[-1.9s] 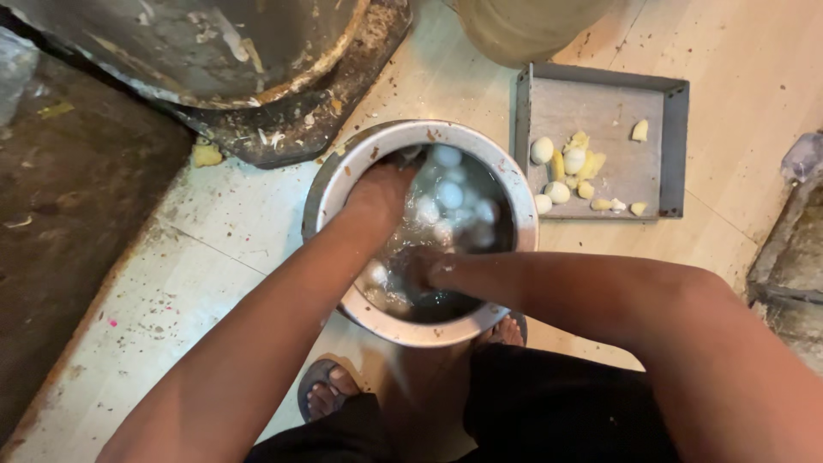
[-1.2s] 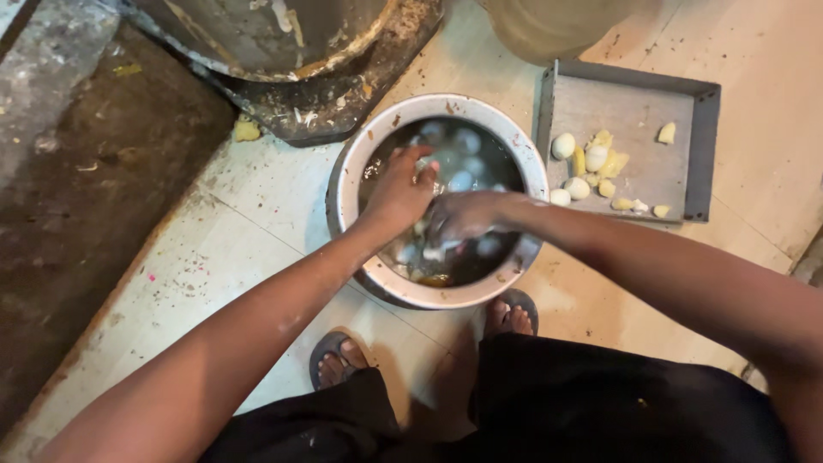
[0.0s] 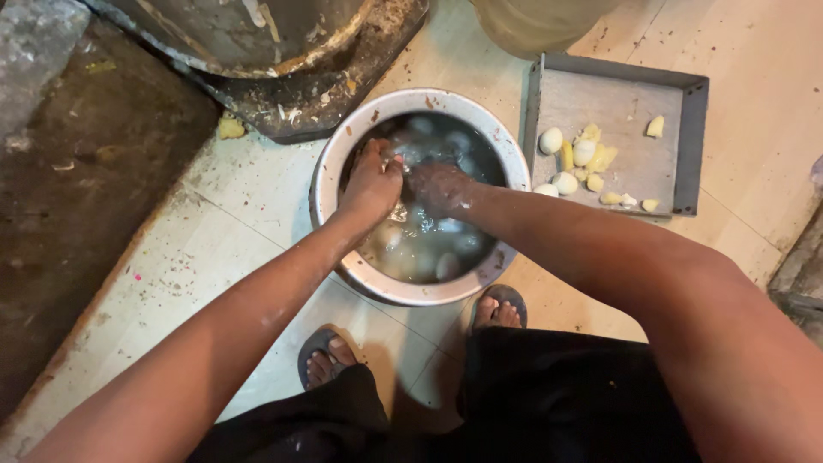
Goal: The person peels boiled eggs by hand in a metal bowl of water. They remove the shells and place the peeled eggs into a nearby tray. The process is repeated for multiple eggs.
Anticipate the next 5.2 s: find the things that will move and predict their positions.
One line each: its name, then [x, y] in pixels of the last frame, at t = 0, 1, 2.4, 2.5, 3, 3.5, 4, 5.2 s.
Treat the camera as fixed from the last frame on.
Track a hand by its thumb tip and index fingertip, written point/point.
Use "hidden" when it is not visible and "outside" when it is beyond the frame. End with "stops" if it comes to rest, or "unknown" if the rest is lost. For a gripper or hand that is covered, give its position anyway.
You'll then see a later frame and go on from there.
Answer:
yellow boiled potato piece: hidden [404, 163] [414, 160] [416, 149] [412, 133] [397, 141] [398, 138] [411, 154]
left hand: [396, 159]/[386, 144] [391, 154]/[403, 145] [422, 162]/[425, 139] [428, 167]/[430, 135] [425, 151]/[430, 109] [402, 144]/[422, 125] [404, 126]/[427, 120] [429, 169]/[416, 108]
right hand: [426, 201]/[418, 190] [424, 180]/[417, 156] [432, 184]/[435, 177] [439, 174]/[439, 174] [449, 143]/[456, 143] [477, 100]/[471, 92] [429, 160]/[428, 138] [449, 148]/[439, 137]

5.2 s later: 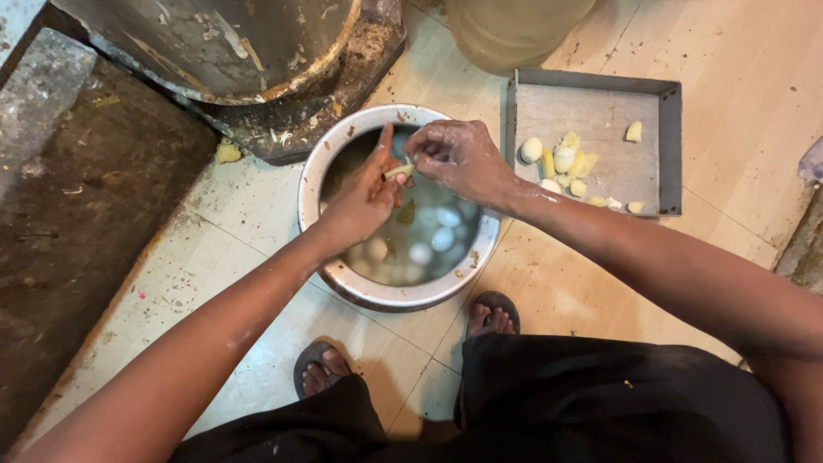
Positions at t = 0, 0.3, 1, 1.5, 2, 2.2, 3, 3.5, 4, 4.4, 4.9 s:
yellow boiled potato piece: [399, 171] [379, 167] [504, 158] [588, 152] stops
left hand: [403, 182]/[390, 127] [375, 144]/[397, 141] [412, 205]/[398, 176] [369, 219]/[380, 178] [367, 221]/[373, 197] [369, 218]/[375, 196] [368, 218]/[371, 199] [371, 217]/[373, 201] [374, 218]/[374, 206] [377, 218]/[374, 206] [380, 214]/[376, 204]
right hand: [419, 161]/[410, 152] [403, 188]/[402, 164] [540, 108]/[565, 109] [410, 211]/[399, 192] [409, 233]/[399, 196] [420, 230]/[394, 200] [420, 232]/[397, 201] [405, 239]/[399, 221] [396, 220]/[395, 209] [399, 221]/[398, 215] [403, 223]/[402, 219]

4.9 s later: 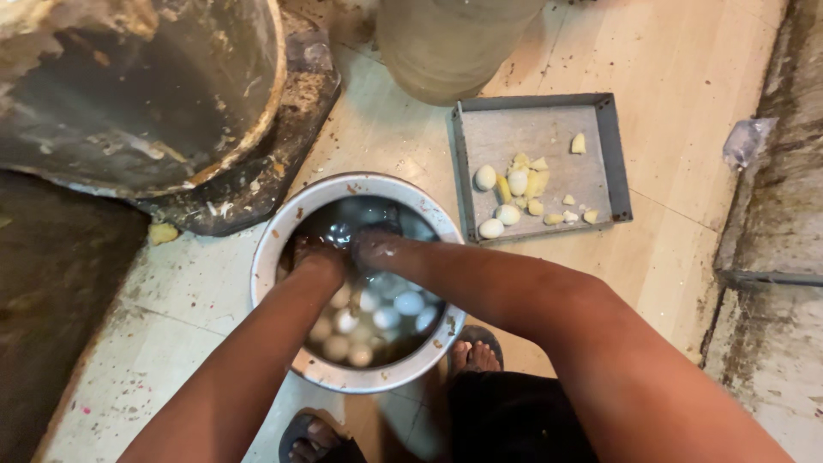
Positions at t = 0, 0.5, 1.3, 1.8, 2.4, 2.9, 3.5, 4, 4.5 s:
yellow boiled potato chunk: hidden hidden [362, 232] [333, 256] [338, 257] [318, 254] [420, 155] hidden hidden
left hand: [339, 267]/[334, 254] [343, 286]/[335, 246] [339, 199]/[379, 200] [330, 243]/[348, 227] [331, 245]/[348, 232] [319, 264]/[330, 233] [325, 234]/[322, 209] [331, 268]/[331, 228] [331, 270]/[331, 244]
right hand: [365, 268]/[364, 262] [392, 278]/[391, 269] [377, 259]/[348, 226] [348, 292]/[337, 267] [349, 289]/[344, 267] [372, 205]/[369, 205] [409, 184]/[402, 164] [376, 263]/[365, 257] [378, 287]/[365, 264]

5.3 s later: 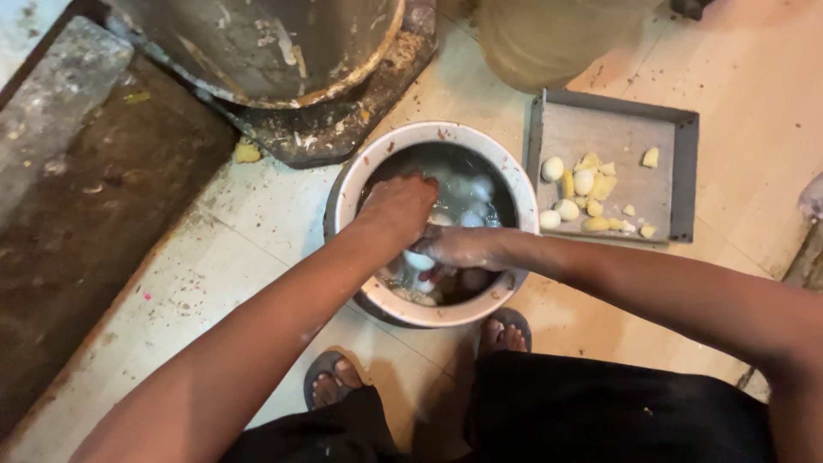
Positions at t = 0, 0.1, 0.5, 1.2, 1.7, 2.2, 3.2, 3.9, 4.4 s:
white boiled egg: [419, 258] [430, 296] [429, 290] [427, 180] [407, 192] [417, 181] hidden [441, 199] [607, 115]
left hand: [411, 211]/[422, 198] [416, 203]/[430, 188] [404, 197]/[412, 172] [423, 195]/[426, 161] [408, 181]/[413, 172] [398, 158]/[415, 169] [409, 188]/[403, 173] [424, 163]/[424, 177] [421, 263]/[429, 220]
right hand: [414, 270]/[406, 273] [412, 281]/[403, 285] [408, 290]/[396, 287] [435, 172]/[425, 161] [430, 206]/[442, 162] [440, 195]/[428, 161] [434, 205]/[435, 166] [428, 210]/[439, 157] [580, 121]/[593, 109]

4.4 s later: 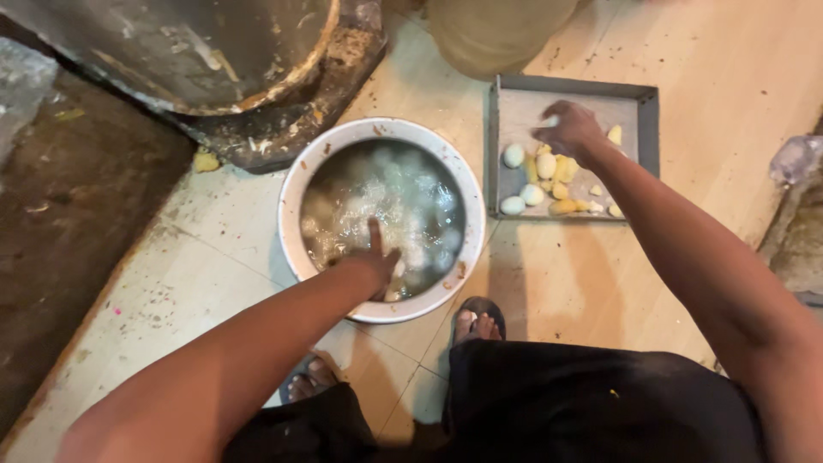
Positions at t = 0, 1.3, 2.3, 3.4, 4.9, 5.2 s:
white boiled egg: [549, 122] [503, 150] stops
white boiled egg: hidden hidden [375, 306] [347, 196] [553, 146] [502, 129]
left hand: [384, 281]/[392, 237] [350, 261]/[369, 232] [358, 208]/[353, 192] [367, 198]/[358, 181] [370, 261]/[374, 239] [360, 244]/[358, 223]
right hand: [527, 130]/[540, 117] [423, 286]/[425, 282] [369, 291]/[368, 294] [407, 232]/[391, 183] [548, 161]/[550, 134] [518, 114]/[511, 124]

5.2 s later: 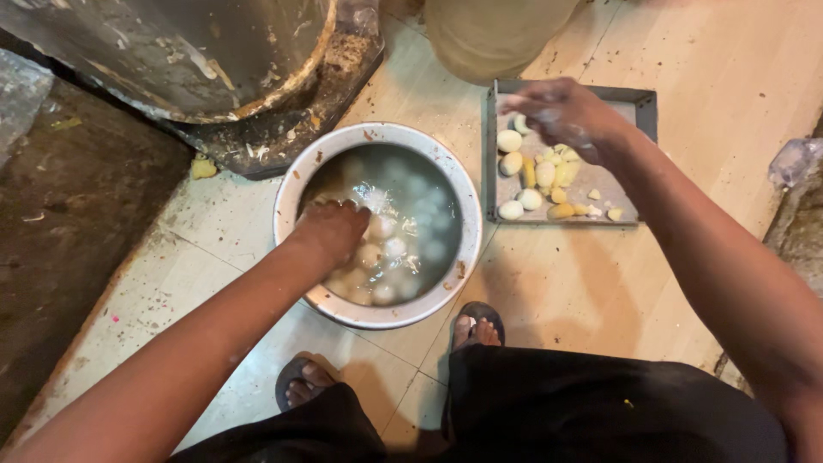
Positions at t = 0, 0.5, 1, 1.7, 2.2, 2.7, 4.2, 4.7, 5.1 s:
white boiled egg: hidden hidden hidden [391, 301] [365, 198] [371, 188] [371, 209] hidden hidden
left hand: [358, 242]/[357, 220] [333, 234]/[335, 219] [335, 237]/[340, 225] [364, 190]/[364, 174] [369, 193]/[380, 193] [367, 196]/[368, 170] [359, 193]/[360, 191] [366, 184]/[358, 170] [391, 205]/[382, 203]
right hand: [520, 108]/[513, 118] [386, 255]/[362, 231] [400, 257]/[381, 247] [376, 302]/[370, 308] [371, 213]/[356, 179] [384, 187]/[377, 173] [388, 214]/[377, 190] [410, 201]/[413, 169] [424, 230]/[412, 208]

